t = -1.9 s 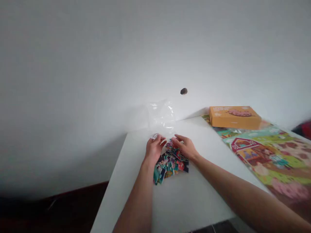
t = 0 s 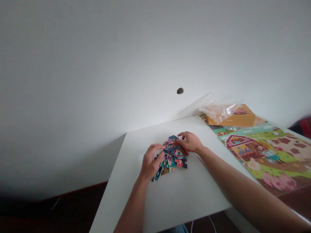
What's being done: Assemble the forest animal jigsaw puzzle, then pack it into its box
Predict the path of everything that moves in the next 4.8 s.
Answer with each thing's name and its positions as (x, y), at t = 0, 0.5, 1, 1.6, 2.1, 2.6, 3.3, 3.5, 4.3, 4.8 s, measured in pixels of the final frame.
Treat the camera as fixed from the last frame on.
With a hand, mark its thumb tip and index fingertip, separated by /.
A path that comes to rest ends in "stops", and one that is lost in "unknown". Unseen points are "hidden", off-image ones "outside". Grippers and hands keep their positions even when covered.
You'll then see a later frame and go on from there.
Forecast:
pile of colorful jigsaw pieces: (171, 157) (171, 148) (167, 146) (164, 146) (164, 146) (166, 146) (160, 145) (162, 144) (163, 140) (165, 138)
left hand: (164, 153)/(166, 147) (176, 159)/(172, 145) (161, 151)/(162, 141) (154, 145)/(155, 148) (156, 152)/(156, 151) (160, 152)/(162, 142) (148, 138)/(149, 132) (160, 137)/(163, 132) (150, 139)/(148, 135) (158, 142)/(155, 134)
right hand: (177, 140)/(178, 137) (175, 136)/(174, 136) (175, 152)/(167, 138) (165, 153)/(170, 137) (170, 153)/(170, 137) (165, 153)/(169, 139) (167, 156)/(164, 139) (167, 163)/(161, 150) (172, 149)/(168, 138) (173, 141)/(172, 132)

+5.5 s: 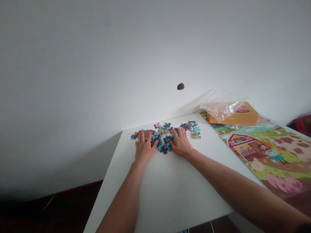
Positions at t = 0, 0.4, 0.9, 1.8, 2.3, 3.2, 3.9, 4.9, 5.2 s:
brown jigsaw piece with blue edge: hidden hidden hidden hidden hidden (163, 142) (161, 161) (163, 158) (163, 158)
left hand: (157, 141)/(152, 132) (155, 142)/(152, 133) (154, 141)/(153, 135) (145, 140)/(144, 134) (145, 141)/(145, 140) (157, 140)/(158, 139) (151, 138)/(152, 134) (143, 137)/(144, 136) (160, 143)/(164, 142)
right hand: (171, 141)/(173, 129) (174, 137)/(175, 135) (175, 137)/(175, 131) (167, 150)/(163, 142) (164, 154)/(162, 142) (164, 146)/(163, 143) (161, 162)/(156, 146) (171, 144)/(164, 140) (165, 141)/(164, 138)

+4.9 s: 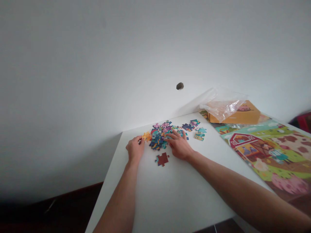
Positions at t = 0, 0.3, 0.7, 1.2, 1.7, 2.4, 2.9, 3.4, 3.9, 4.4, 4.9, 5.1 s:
brown jigsaw piece with blue edge: (162, 159) (162, 159) (167, 169) (165, 176) stops
reddish-brown jigsaw piece: hidden (164, 141) (173, 141) (170, 157) (169, 156) hidden hidden hidden (176, 150) (175, 162) stops
orange and teal jigsaw piece: (146, 137) hidden hidden hidden (147, 143) (147, 145) (159, 144) (166, 170) stops
blue, orange and maroon jigsaw piece: hidden (139, 146) (139, 146) (139, 146) (139, 146) (139, 146) (139, 146) (138, 152) (145, 151) (156, 165) stops
left hand: (142, 138)/(143, 137) (159, 144)/(163, 143) (165, 163)/(162, 138) (156, 148)/(153, 140) (148, 145)/(150, 139) (149, 147)/(147, 139) (159, 146)/(159, 150) (137, 147)/(135, 143) (144, 152)/(145, 150) (160, 153)/(161, 144) (150, 144)/(153, 138) (151, 147)/(155, 141)
right hand: (170, 145)/(164, 141) (165, 142)/(164, 139) (172, 143)/(169, 137) (170, 155)/(163, 153) (164, 151)/(161, 144) (169, 147)/(168, 136) (164, 144)/(162, 141) (169, 152)/(165, 144) (178, 152)/(178, 146) (169, 149)/(165, 143) (173, 142)/(170, 139) (169, 148)/(167, 143)

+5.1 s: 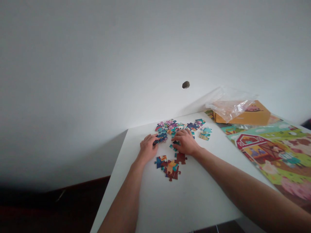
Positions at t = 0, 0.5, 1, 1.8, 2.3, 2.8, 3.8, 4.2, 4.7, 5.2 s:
navy jigsaw piece with orange curl: hidden hidden hidden (172, 148) (172, 155) (183, 164) stops
left hand: (155, 145)/(160, 139) (157, 143)/(162, 138) (164, 144)/(168, 138) (166, 146)/(167, 145) (151, 142)/(152, 135) (143, 140)/(143, 135) (163, 144)/(164, 139) (167, 148)/(169, 142) (165, 145)/(166, 139) (175, 155)/(185, 150)
right hand: (173, 146)/(171, 142) (181, 140)/(172, 136) (173, 146)/(168, 135) (179, 139)/(175, 132) (171, 153)/(168, 151) (172, 149)/(170, 149) (175, 143)/(172, 136) (178, 139)/(176, 134) (188, 125)/(181, 117) (182, 123)/(185, 122)

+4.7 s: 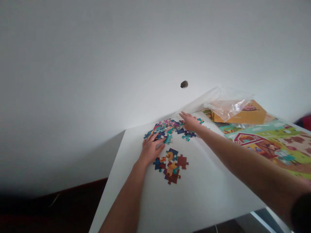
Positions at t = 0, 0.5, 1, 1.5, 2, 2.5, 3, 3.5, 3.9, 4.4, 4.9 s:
pile of colorful jigsaw pieces: (169, 128) (165, 129) stops
dark blue and red jigsaw piece: hidden (181, 122) (177, 143) (170, 148) (172, 156) stops
turquoise jigsaw piece: hidden hidden hidden hidden hidden (167, 140) (166, 139) (155, 152) (155, 154) (155, 157) (155, 157)
left hand: (164, 145)/(165, 139) (174, 155)/(184, 150) (175, 148)/(173, 141) (166, 147)/(169, 143) (168, 150)/(170, 143) (168, 143)/(166, 135) (165, 142)/(164, 134) (154, 147)/(161, 145) (163, 149)/(167, 145) (160, 142)/(159, 138) (159, 142)/(159, 135)
right hand: (187, 125)/(180, 117) (181, 123)/(184, 122) (177, 136)/(180, 140) (183, 133)/(182, 130) (185, 133)/(184, 127) (174, 148)/(168, 139) (193, 129)/(194, 122) (186, 128)/(182, 124) (174, 147)/(171, 148) (171, 141)/(168, 135) (171, 141)/(169, 135)

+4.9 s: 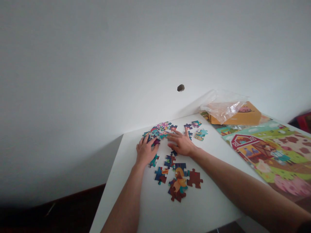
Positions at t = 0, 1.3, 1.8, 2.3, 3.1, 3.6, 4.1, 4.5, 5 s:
pile of colorful jigsaw pieces: (160, 133) (156, 134) (156, 134) (155, 134) (154, 135) (154, 135) (154, 135) (152, 136) (151, 136)
left hand: (157, 145)/(157, 138) (154, 146)/(153, 136) (155, 144)/(151, 137) (150, 143)/(150, 137) (152, 144)/(153, 136) (153, 144)/(152, 138) (153, 144)/(153, 139) (147, 142)/(147, 139) (151, 143)/(145, 139)
right hand: (169, 144)/(167, 138) (161, 137)/(158, 132) (159, 138)/(157, 134) (164, 131)/(164, 129) (159, 134)/(158, 127) (166, 133)/(163, 127) (159, 141)/(155, 135) (161, 128)/(162, 131) (164, 144)/(160, 145)

